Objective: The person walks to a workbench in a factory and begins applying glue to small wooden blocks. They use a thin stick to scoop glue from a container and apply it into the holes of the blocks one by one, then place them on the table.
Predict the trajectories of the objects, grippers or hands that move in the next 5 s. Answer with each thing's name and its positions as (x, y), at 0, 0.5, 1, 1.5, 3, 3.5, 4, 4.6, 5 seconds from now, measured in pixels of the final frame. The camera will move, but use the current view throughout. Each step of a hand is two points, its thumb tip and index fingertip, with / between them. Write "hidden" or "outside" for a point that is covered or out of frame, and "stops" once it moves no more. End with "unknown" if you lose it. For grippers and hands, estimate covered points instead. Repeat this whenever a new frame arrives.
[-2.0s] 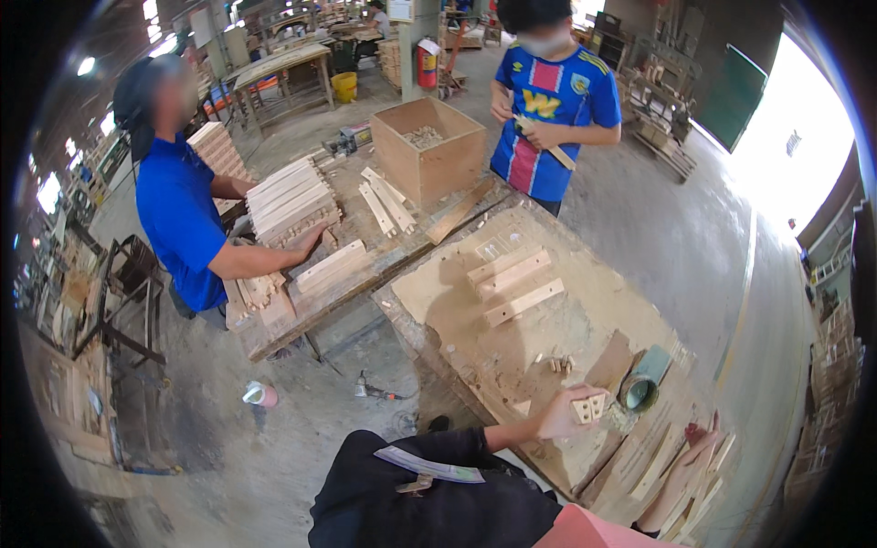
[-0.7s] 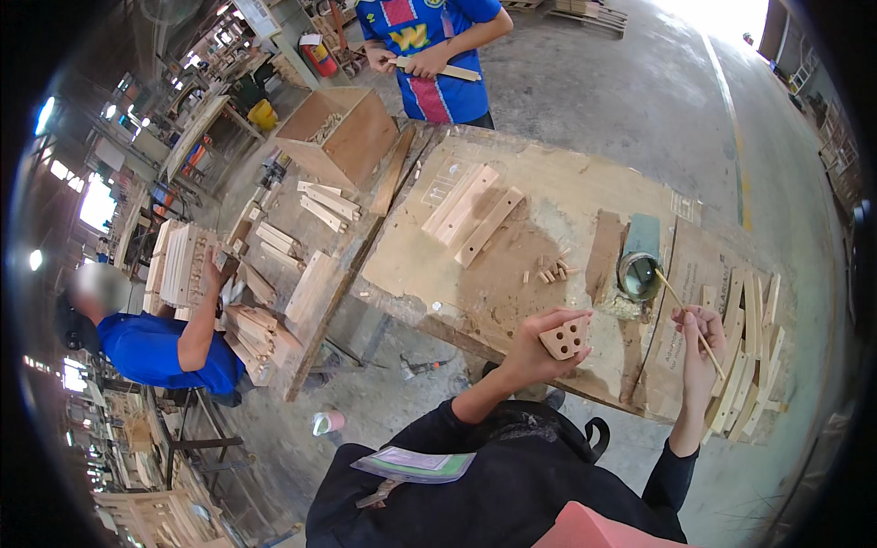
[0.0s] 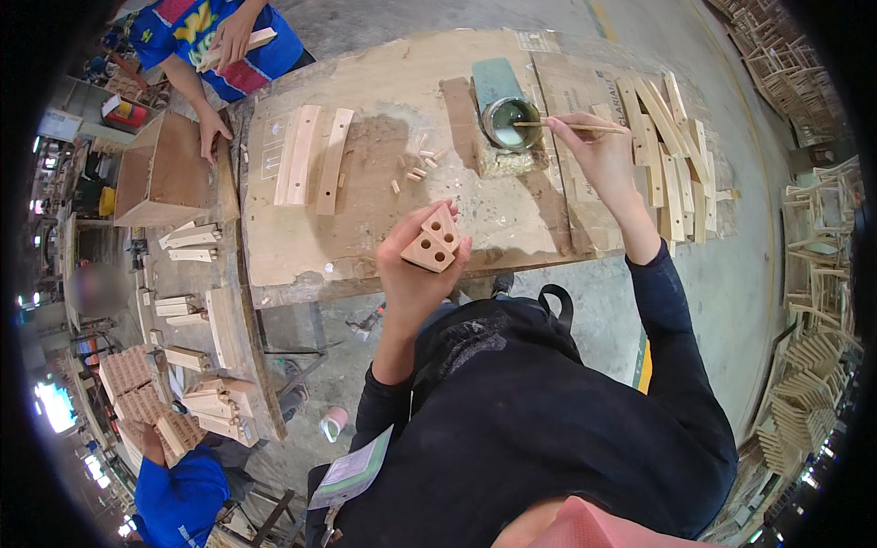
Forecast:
thin wooden glue stick: (570, 126) (561, 152) (564, 139) (573, 136) (584, 177) (589, 179) (571, 164) (577, 162) (570, 180)
pair of drilled wooden blocks: (433, 241) (437, 230) (441, 221) (433, 227) (468, 227) (469, 229) (473, 231) stops
left hand: (464, 239)/(447, 201) (459, 226)/(441, 195) (465, 223)/(452, 193) (461, 230)/(447, 197) (481, 242)/(472, 192) (480, 244)/(470, 194) (485, 248)/(475, 197) stops
right hand: (554, 124)/(559, 122) (543, 147)/(544, 146) (569, 135)/(562, 133) (579, 132)/(570, 131) (562, 183)/(560, 176) (570, 181)/(569, 174) (541, 171)/(547, 167) (552, 170)/(555, 164) (542, 185)/(545, 178)

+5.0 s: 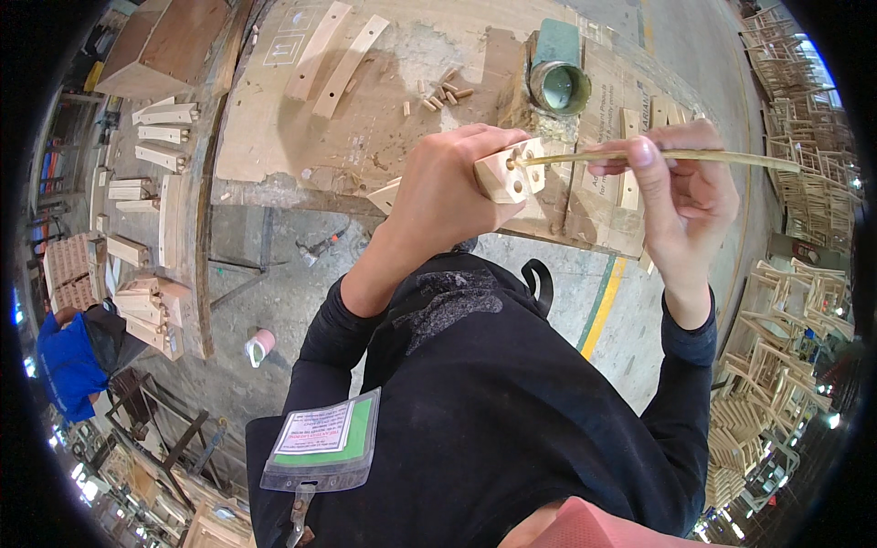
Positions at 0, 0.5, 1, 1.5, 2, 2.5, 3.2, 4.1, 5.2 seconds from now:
thin wooden glue stick: (658, 155) (653, 160) (681, 123) (596, 125) (610, 119) (635, 110) (634, 158) (670, 124) (535, 118)
pair of drilled wooden blocks: (510, 171) (512, 171) (498, 164) (468, 158) (473, 155) (481, 157) (495, 158) (436, 109) (502, 167)
left hand: (514, 193)/(524, 137) (517, 191)/(525, 138) (510, 189)/(515, 132) (480, 173)/(483, 125) (485, 177)/(486, 130) (492, 181)/(493, 128) (500, 179)/(504, 127) (480, 128)/(467, 101) (516, 183)/(515, 120)
right hand: (630, 147)/(631, 142) (615, 154)/(620, 145) (674, 114)/(670, 112) (581, 115)/(593, 123) (619, 117)/(612, 117) (654, 119)/(641, 115) (604, 155)/(611, 149) (700, 134)/(687, 120) (542, 114)/(536, 109)

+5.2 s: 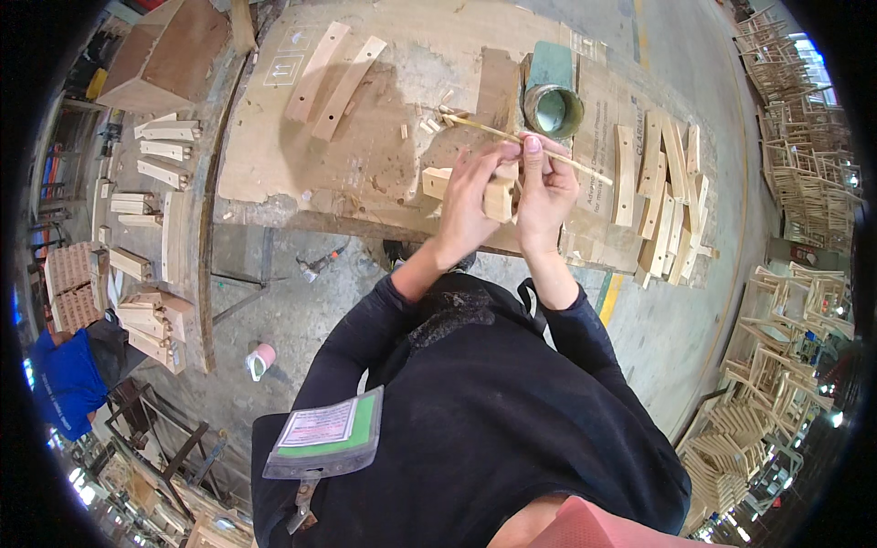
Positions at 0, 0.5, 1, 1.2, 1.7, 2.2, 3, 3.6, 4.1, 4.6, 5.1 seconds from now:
thin wooden glue stick: (528, 144) (599, 139) (597, 144) (599, 141) (618, 145) (649, 173) (643, 178) (656, 173) (644, 158) (648, 156) (639, 159)
pair of drilled wooden blocks: (496, 192) (463, 157) (462, 164) (468, 165) (484, 167) (496, 174) (497, 179) (499, 178) (505, 180) stops
left hand: (510, 206)/(509, 145) (488, 167)/(470, 138) (487, 176)/(471, 150) (492, 179)/(478, 150) (497, 184)/(489, 151) (505, 191)/(501, 153) (507, 197)/(503, 156) (509, 195)/(504, 154) (511, 197)/(509, 157) (510, 195)/(506, 153) (513, 197)/(511, 160)
right hand: (535, 141)/(529, 135) (592, 133)/(595, 139) (593, 137)/(591, 132) (608, 141)/(600, 136) (631, 145)/(617, 141) (640, 167)/(645, 161) (616, 175)/(621, 170) (641, 164)/(640, 163) (619, 150)/(622, 149) (631, 148)/(637, 149) (604, 155)/(609, 144)

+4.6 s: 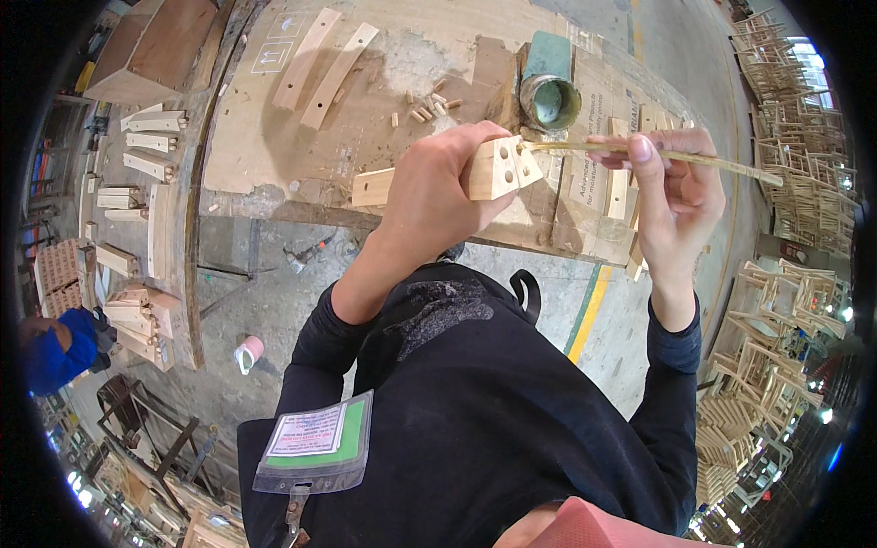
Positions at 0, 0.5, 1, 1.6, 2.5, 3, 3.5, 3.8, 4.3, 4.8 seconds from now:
thin wooden glue stick: (654, 152) (645, 155) (651, 160) (606, 131) (597, 138) (644, 141) (636, 169) (636, 162) (639, 167) (709, 168)
pair of drilled wooden blocks: (502, 167) (506, 171) (505, 175) (478, 161) (475, 154) (487, 159) (491, 162) (495, 163) (492, 157) (381, 129)
left hand: (507, 187)/(504, 143) (510, 188)/(509, 151) (509, 192)/(508, 150) (487, 176)/(478, 144) (492, 173)/(480, 142) (498, 177)/(489, 142) (504, 184)/(502, 145) (506, 184)/(504, 146) (503, 175)/(498, 134) (285, 91)/(300, 89)
right hand: (637, 143)/(643, 144) (610, 149)/(614, 138) (636, 148)/(638, 146) (589, 125)/(597, 132) (603, 130)/(589, 134) (650, 133)/(634, 134) (596, 164)/(603, 155) (599, 157)/(602, 155) (608, 155)/(612, 155) (723, 172)/(712, 163)

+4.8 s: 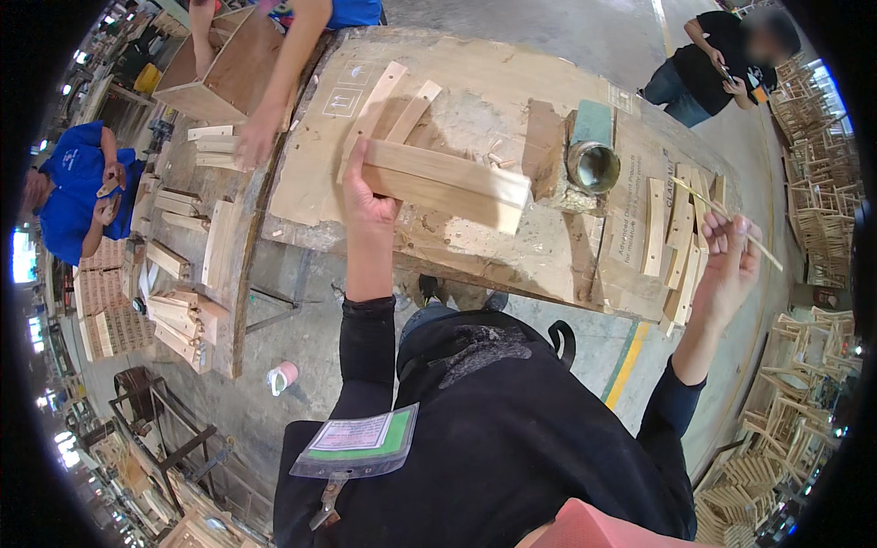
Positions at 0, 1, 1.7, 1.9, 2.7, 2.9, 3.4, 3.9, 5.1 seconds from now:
thin wooden glue stick: (728, 222) (719, 296) (677, 261) (658, 236) (652, 248) (659, 230) (628, 250) (568, 286) (628, 206)
pair of drilled wooden blocks: (445, 184) (373, 104) (377, 111) stops
pair of drilled wooden blocks: (656, 226) (656, 226) (656, 226) (656, 226) (656, 219) (649, 205) (649, 230) (558, 219) (509, 217)
left hand: (363, 139)/(374, 138) (352, 129)/(366, 124) (433, 215)/(433, 202) (452, 218)/(451, 206) (482, 235)/(480, 229) (489, 238)/(489, 231) (568, 265)/(558, 231) (562, 247)/(562, 209) (526, 235)/(529, 193)
right hand: (739, 224)/(730, 217) (722, 297)/(719, 291) (689, 253)/(697, 248) (665, 228)/(681, 218) (645, 236)/(673, 230) (637, 228)/(664, 220) (619, 257)/(647, 238) (558, 247)/(582, 216) (610, 194)/(610, 197)

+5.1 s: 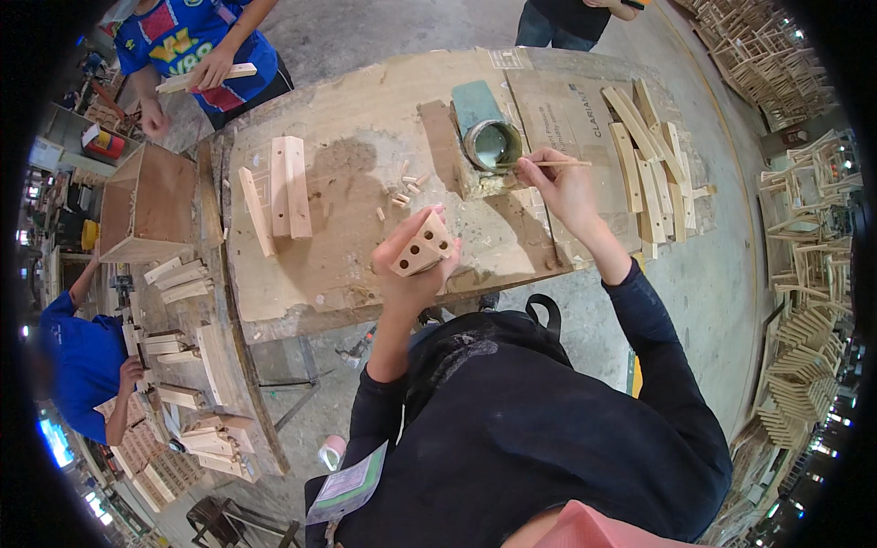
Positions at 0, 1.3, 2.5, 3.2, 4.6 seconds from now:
thin wooden glue stick: (545, 164) (570, 144) (586, 200) (593, 189) (597, 195)
pair of drilled wooden blocks: (422, 245) (438, 251) (453, 262) (455, 266) (454, 272)
left hand: (454, 247)/(436, 209) (461, 256)/(449, 213) (472, 265)/(467, 212) (476, 266)/(472, 212) (477, 274)/(471, 219)
right hand: (522, 163)/(525, 165) (579, 140)/(566, 140) (551, 215)/(550, 206) (575, 193)/(573, 184) (563, 205)/(565, 200)

